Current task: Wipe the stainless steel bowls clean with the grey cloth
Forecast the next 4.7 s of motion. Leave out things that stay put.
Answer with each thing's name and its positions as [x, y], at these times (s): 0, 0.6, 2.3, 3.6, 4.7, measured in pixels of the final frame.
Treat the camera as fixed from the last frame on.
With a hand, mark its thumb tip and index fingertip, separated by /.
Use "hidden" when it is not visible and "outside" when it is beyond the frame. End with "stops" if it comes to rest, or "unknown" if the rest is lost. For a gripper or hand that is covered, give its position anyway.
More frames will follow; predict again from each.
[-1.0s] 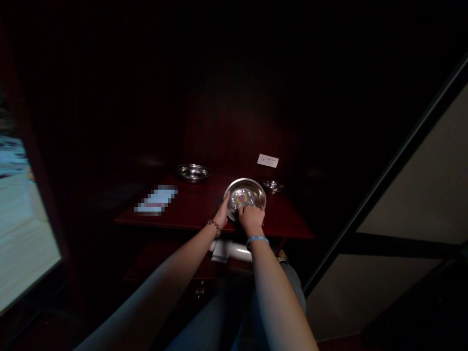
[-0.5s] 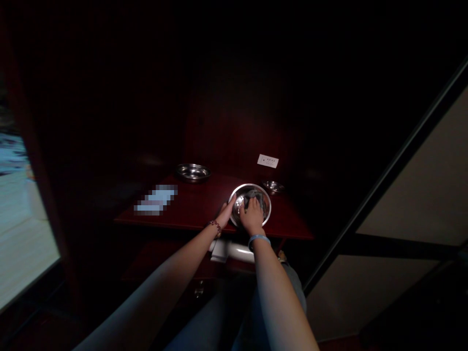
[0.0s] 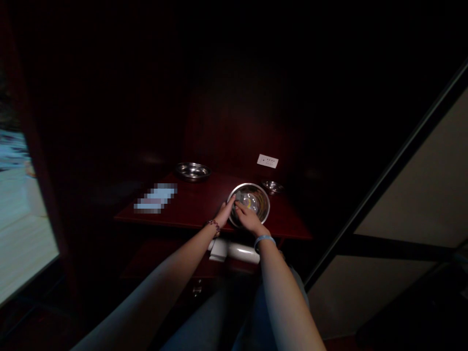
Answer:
grey cloth: [240, 203] [238, 209] [235, 210] [250, 210] [243, 213]
right hand: [236, 208]/[234, 203] [239, 210]/[240, 217] [235, 217]/[236, 217] [244, 219]/[245, 213] [236, 219]/[241, 218]

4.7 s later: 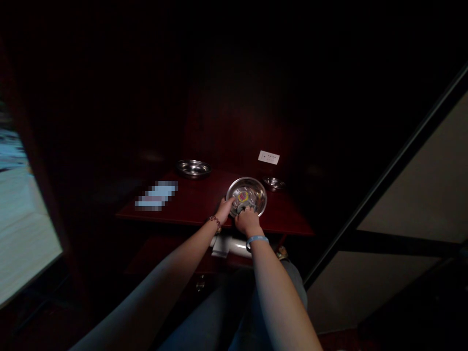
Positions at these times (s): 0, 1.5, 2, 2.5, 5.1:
grey cloth: [244, 210] [245, 210] [251, 196] [233, 203] hidden
left hand: [236, 197]/[235, 197] [235, 191]/[234, 193] [236, 191]/[236, 193] [226, 189]/[235, 191] unknown
right hand: [237, 215]/[242, 215] [241, 218]/[242, 215] [242, 214]/[249, 198] [227, 212]/[227, 200] unknown

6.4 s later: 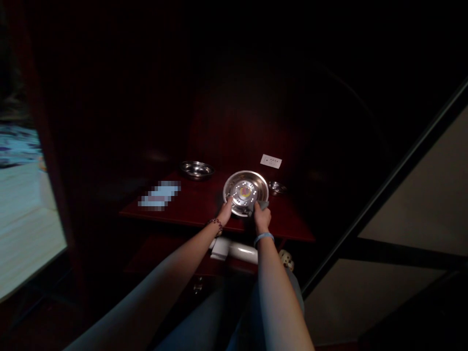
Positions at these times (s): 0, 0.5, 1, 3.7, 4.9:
grey cloth: [258, 206] [254, 207] [253, 208] [248, 208] [248, 207]
right hand: [256, 203]/[257, 209] [255, 204]/[256, 214] [254, 204]/[255, 215] [250, 203]/[247, 212] [250, 203]/[250, 212]

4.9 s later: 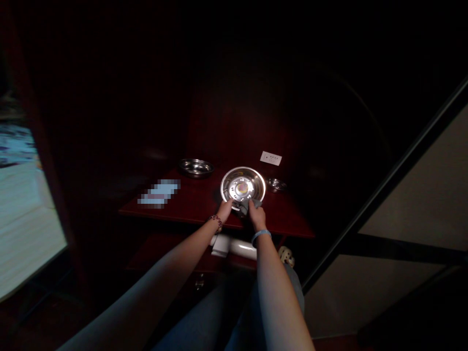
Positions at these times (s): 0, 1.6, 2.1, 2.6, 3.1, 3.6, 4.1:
large stainless steel bowl with sticker: [243, 189] [249, 193] [252, 196] [254, 197] [255, 199] stops
grey cloth: [249, 205] [264, 203] [270, 201] [273, 200] [274, 199] stops
left hand: [235, 198]/[236, 196] [240, 204]/[242, 202] [241, 206]/[243, 206] [243, 206]/[245, 206] stops
right hand: [250, 201]/[250, 209] [263, 199]/[265, 205] [268, 201]/[269, 201] [270, 199]/[274, 199] [271, 199]/[278, 197] [274, 201]/[282, 195] [277, 197]/[282, 193]

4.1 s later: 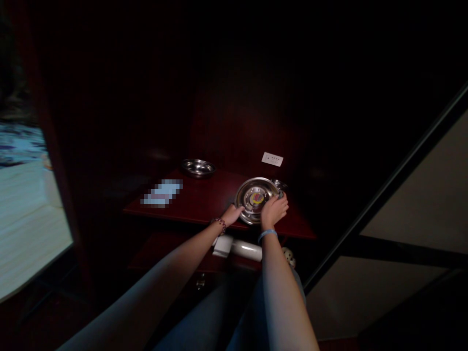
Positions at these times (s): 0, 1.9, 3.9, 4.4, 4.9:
large stainless steel bowl with sticker: [258, 200] [260, 209] [262, 212] [259, 207] [253, 194]
grey cloth: [277, 196] [272, 188] [263, 185] [273, 189] [271, 194]
right hand: [279, 198]/[283, 193] [264, 192]/[267, 182] [255, 193]/[256, 182] [265, 192]/[273, 181] [268, 194]/[279, 189]

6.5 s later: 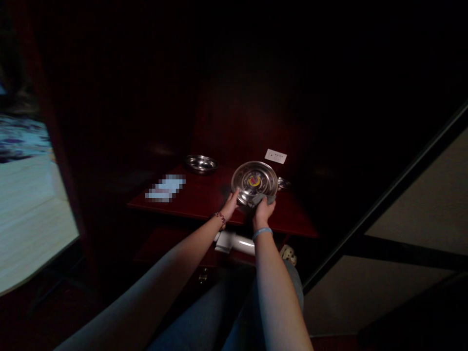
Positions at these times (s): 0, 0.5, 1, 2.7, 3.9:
grey cloth: [262, 200] [273, 198] [258, 199] [267, 200] [257, 202]
right hand: [265, 197]/[269, 195] [273, 197]/[278, 195] [261, 196]/[263, 198] [267, 198]/[266, 197] [259, 198]/[255, 200]

